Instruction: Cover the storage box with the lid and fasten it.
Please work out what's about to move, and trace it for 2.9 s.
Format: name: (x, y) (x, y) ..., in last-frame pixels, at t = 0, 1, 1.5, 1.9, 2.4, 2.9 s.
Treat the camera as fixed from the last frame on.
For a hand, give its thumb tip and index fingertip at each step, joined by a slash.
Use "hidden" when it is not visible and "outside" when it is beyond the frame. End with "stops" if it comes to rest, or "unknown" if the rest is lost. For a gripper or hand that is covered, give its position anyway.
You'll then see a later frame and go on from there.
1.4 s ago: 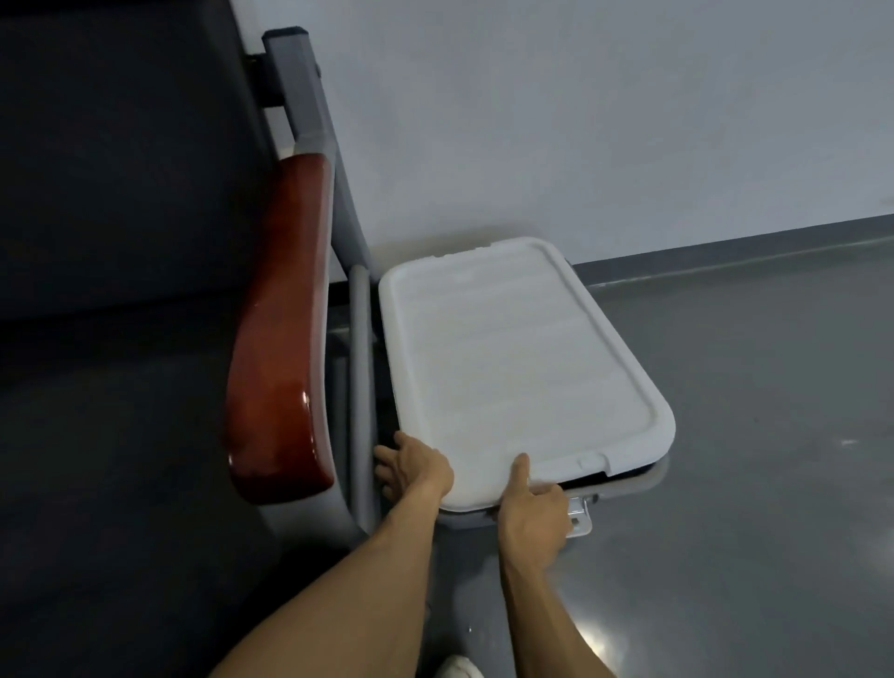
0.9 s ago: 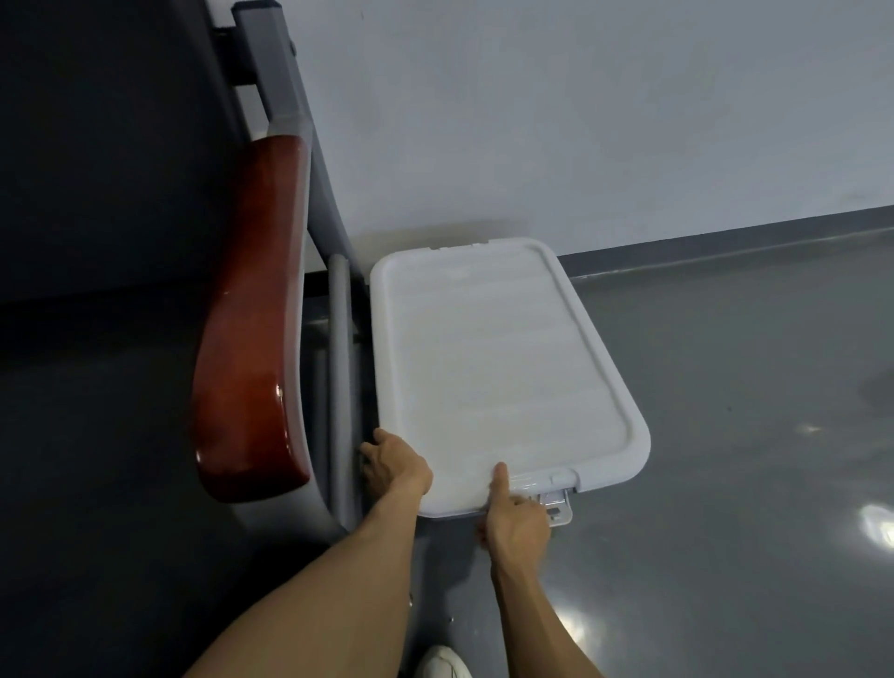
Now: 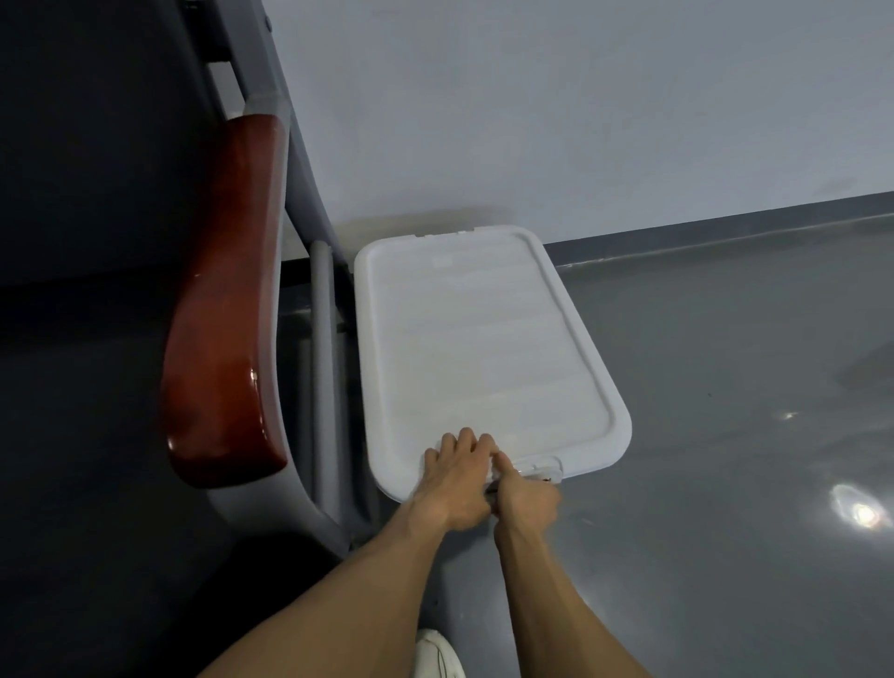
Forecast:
white plastic storage box lid: (485, 355) (496, 379) stops
left hand: (488, 494)/(492, 449) (424, 262)/(429, 251) (397, 197)/(407, 196) (390, 237)/(406, 224) (389, 236)/(402, 226) (394, 229)/(404, 217)
right hand: (495, 450)/(506, 485) (444, 270)/(445, 269) (425, 230)/(432, 221) (389, 246)/(422, 246) (392, 239)/(426, 233) (422, 239)/(426, 230)

